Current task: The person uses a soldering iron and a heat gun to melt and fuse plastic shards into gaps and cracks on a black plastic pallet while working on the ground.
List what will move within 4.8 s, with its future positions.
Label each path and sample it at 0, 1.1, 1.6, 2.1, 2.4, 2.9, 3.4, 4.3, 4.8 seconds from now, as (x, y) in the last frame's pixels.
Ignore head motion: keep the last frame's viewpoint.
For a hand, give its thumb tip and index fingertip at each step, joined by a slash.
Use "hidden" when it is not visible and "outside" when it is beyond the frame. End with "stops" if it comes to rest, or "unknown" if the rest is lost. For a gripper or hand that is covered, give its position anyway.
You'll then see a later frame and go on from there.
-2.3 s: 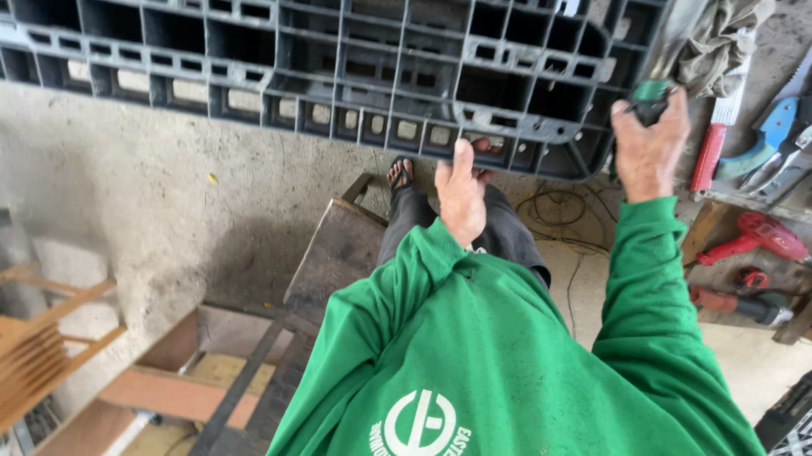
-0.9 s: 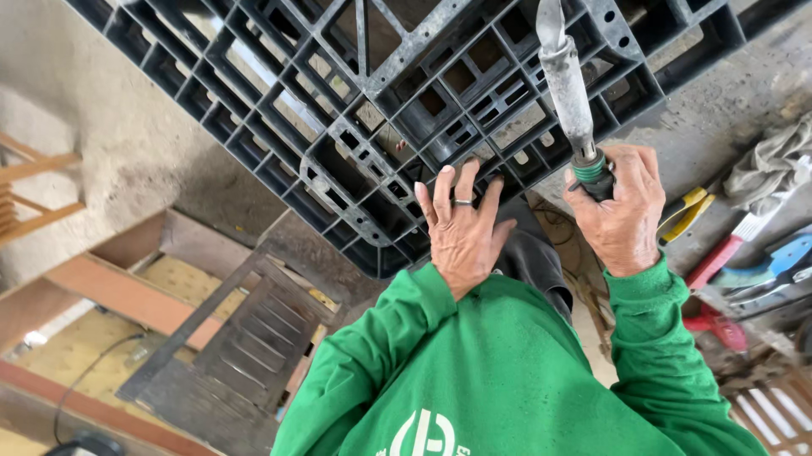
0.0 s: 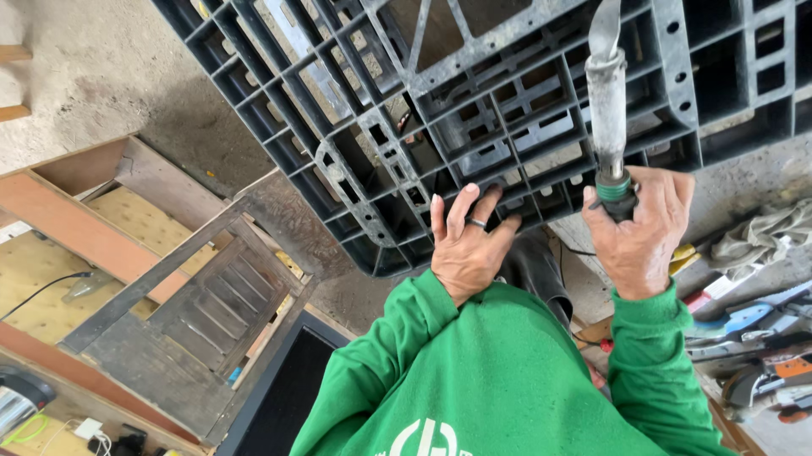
black plastic pallet: (469, 95) (469, 67) (433, 73) (430, 75) (437, 67) (465, 50) (527, 29) outside outside
green-handled soldering iron: (609, 139) (608, 147) (558, 125) (515, 118) (696, 140) (772, 138) outside (767, 209) (680, 225)
left hand: (509, 235)/(514, 220) (498, 226)/(506, 213) (438, 209)/(439, 203) (419, 206)/(395, 196) (465, 203)/(442, 174) (643, 182)/(659, 133) (681, 170)/(720, 98) (666, 160)/(722, 85) (408, 169)/(423, 121)
right hand: (587, 190)/(618, 190) (577, 194)/(612, 176) (521, 182)/(552, 166) (493, 187)/(517, 162) (611, 196)/(636, 182) (669, 190)/(693, 181) (768, 169)/(788, 156) (677, 246)/(699, 235) (596, 254)/(614, 248)

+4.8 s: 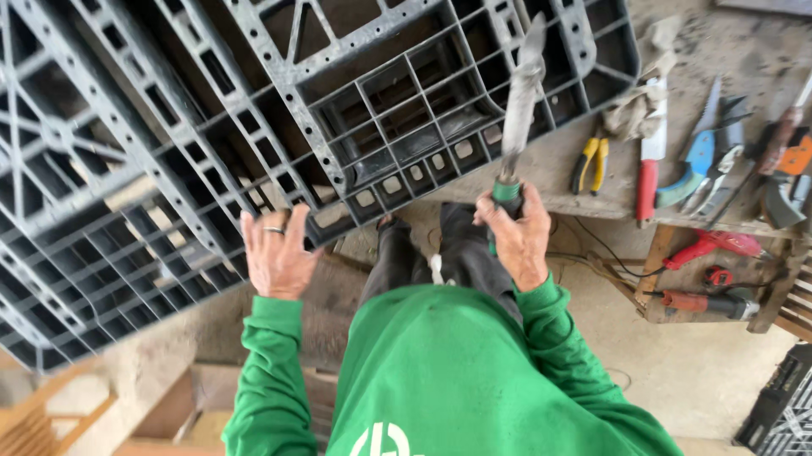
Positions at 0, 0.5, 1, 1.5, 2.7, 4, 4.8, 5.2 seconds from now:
black plastic pallet: (254, 133) (244, 147) (294, 109) (271, 68) (300, 86) (254, 176) (316, 171) (316, 144)
green-handled soldering iron: (515, 139) (494, 130) (566, 69) (550, 23) outside (520, 110) (503, 97) (502, 97)
left hand: (325, 241)/(302, 205) (369, 243)/(327, 215) (517, 143)/(486, 104) (517, 129)/(485, 109) (518, 126)/(485, 119) (340, 296)/(325, 284) (431, 160)/(393, 152) (422, 93)/(393, 83)
right hand: (482, 201)/(496, 188) (471, 193)/(482, 173) (541, 136)/(559, 115) (547, 86)/(554, 68) (564, 66)/(566, 60) (499, 174)/(504, 158) (495, 107)/(492, 97) (496, 105)/(490, 95)

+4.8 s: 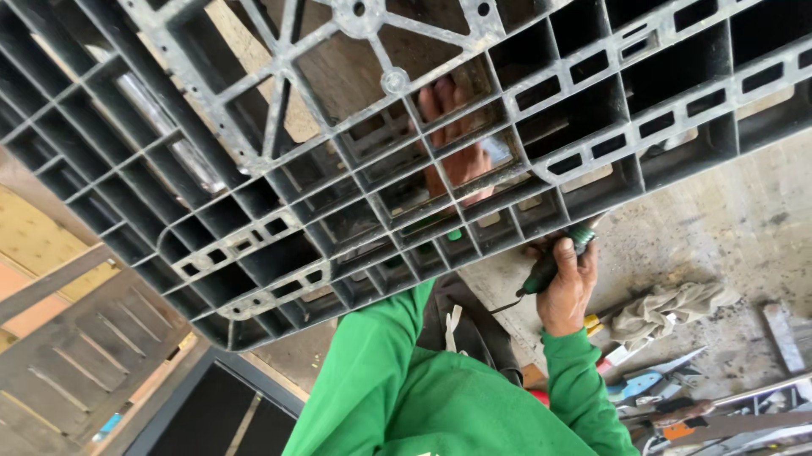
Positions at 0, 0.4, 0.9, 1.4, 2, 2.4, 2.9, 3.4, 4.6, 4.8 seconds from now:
black plastic pallet: (355, 133) (379, 98) (398, 58) (423, 151) (368, 148) (358, 128) (269, 142) stops
green-handled soldering iron: (577, 238) (608, 226) (662, 205) (594, 249) (536, 248) (540, 256) (504, 300) (563, 331) (573, 326) (529, 353)
left hand: (466, 218)/(441, 179) (513, 151)/(499, 114) (524, 151)/(521, 119) (481, 277)/(489, 240) (422, 225)/(393, 197) (442, 299)/(432, 259) (442, 357)/(454, 314) (422, 324)/(433, 292) (402, 356)/(406, 323) (353, 384)/(350, 356)
right hand: (564, 242)/(567, 225) (567, 241)/(566, 219) (565, 241)/(559, 227) (564, 242)/(564, 226) (566, 234)/(574, 214) (575, 234)/(583, 219) (509, 276)/(513, 269) (493, 307)/(497, 308) (512, 300)/(562, 299) (504, 315)/(536, 304)

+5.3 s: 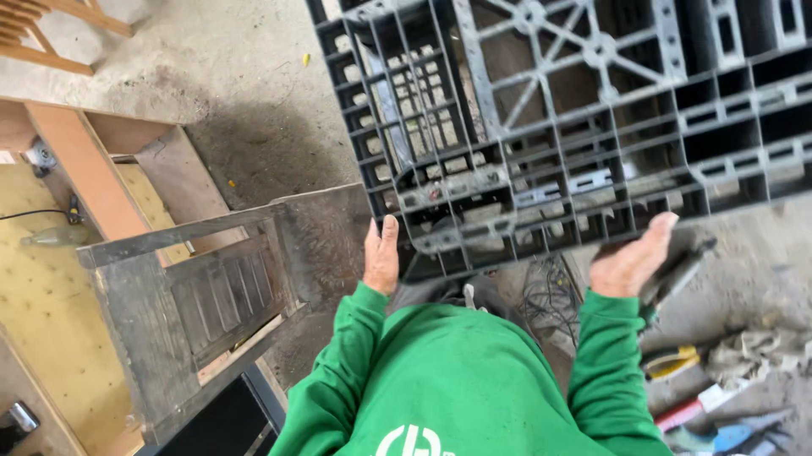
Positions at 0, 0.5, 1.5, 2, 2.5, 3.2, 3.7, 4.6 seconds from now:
black plastic pallet: (558, 114) (571, 45) (604, 125) (580, 117) (545, 84) outside outside outside
left hand: (390, 222)/(396, 214) (387, 220)/(395, 220) (560, 262)/(524, 210) (549, 249)/(522, 182) (516, 200)/(485, 138) (472, 107)/(435, 60) (420, 46)/(390, 20) (425, 2)/outside
right hand: (653, 232)/(667, 212) (675, 194)/(661, 179) (680, 204)/(667, 185) (700, 178)/(690, 157) (652, 117)/(635, 101) outside outside outside

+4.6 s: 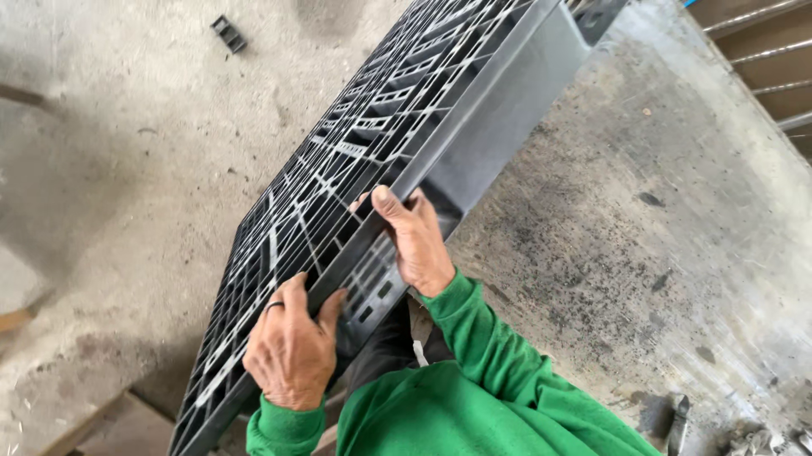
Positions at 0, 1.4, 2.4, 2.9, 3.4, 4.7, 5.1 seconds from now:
black plastic pallet: (393, 184) (328, 280) (345, 286) (368, 324) (370, 309) (337, 432) (372, 420)
left hand: (341, 292)/(298, 276) outside/(170, 420) (236, 369)/(227, 346) (268, 447)/(263, 413) (290, 455)/(270, 428) (310, 453)/(287, 426) outside
right hand: (383, 194)/(381, 193) (410, 335)/(400, 347) (364, 330)/(337, 321) (400, 362)/(379, 354) (396, 368)/(382, 357) (381, 431)/(389, 379) outside/(438, 419)

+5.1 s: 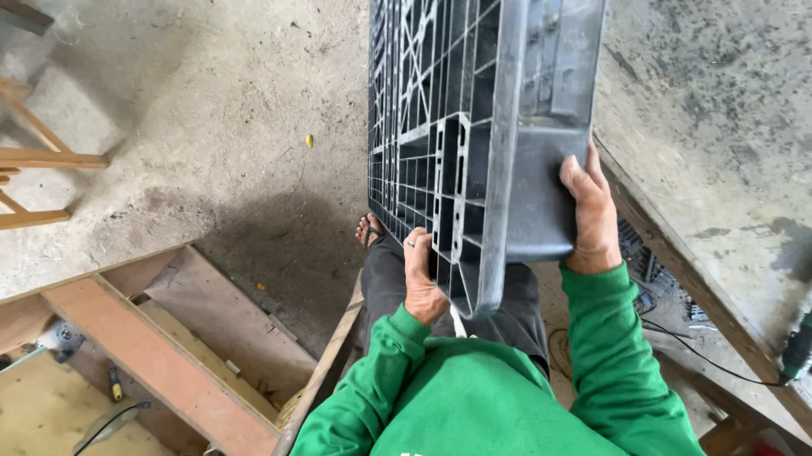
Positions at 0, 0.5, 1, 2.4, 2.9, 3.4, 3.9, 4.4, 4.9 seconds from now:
black plastic pallet: (482, 133) (519, 129) (511, 103) (458, 181) (472, 207) (503, 176) (491, 179) (470, 194) (470, 194)
left hand: (468, 267)/(437, 238) (473, 239)/(446, 211) (444, 228)/(429, 190) (467, 234)/(440, 211) (457, 266)/(439, 251) (488, 233)/(456, 215) (487, 230)/(457, 221) (477, 252)/(463, 242) (477, 301)/(474, 271)
right hand: (571, 163)/(570, 131) (603, 139)/(589, 113) (582, 159)/(575, 123) (599, 157)/(599, 146) (600, 176)/(603, 162) (624, 146)/(631, 126) unknown

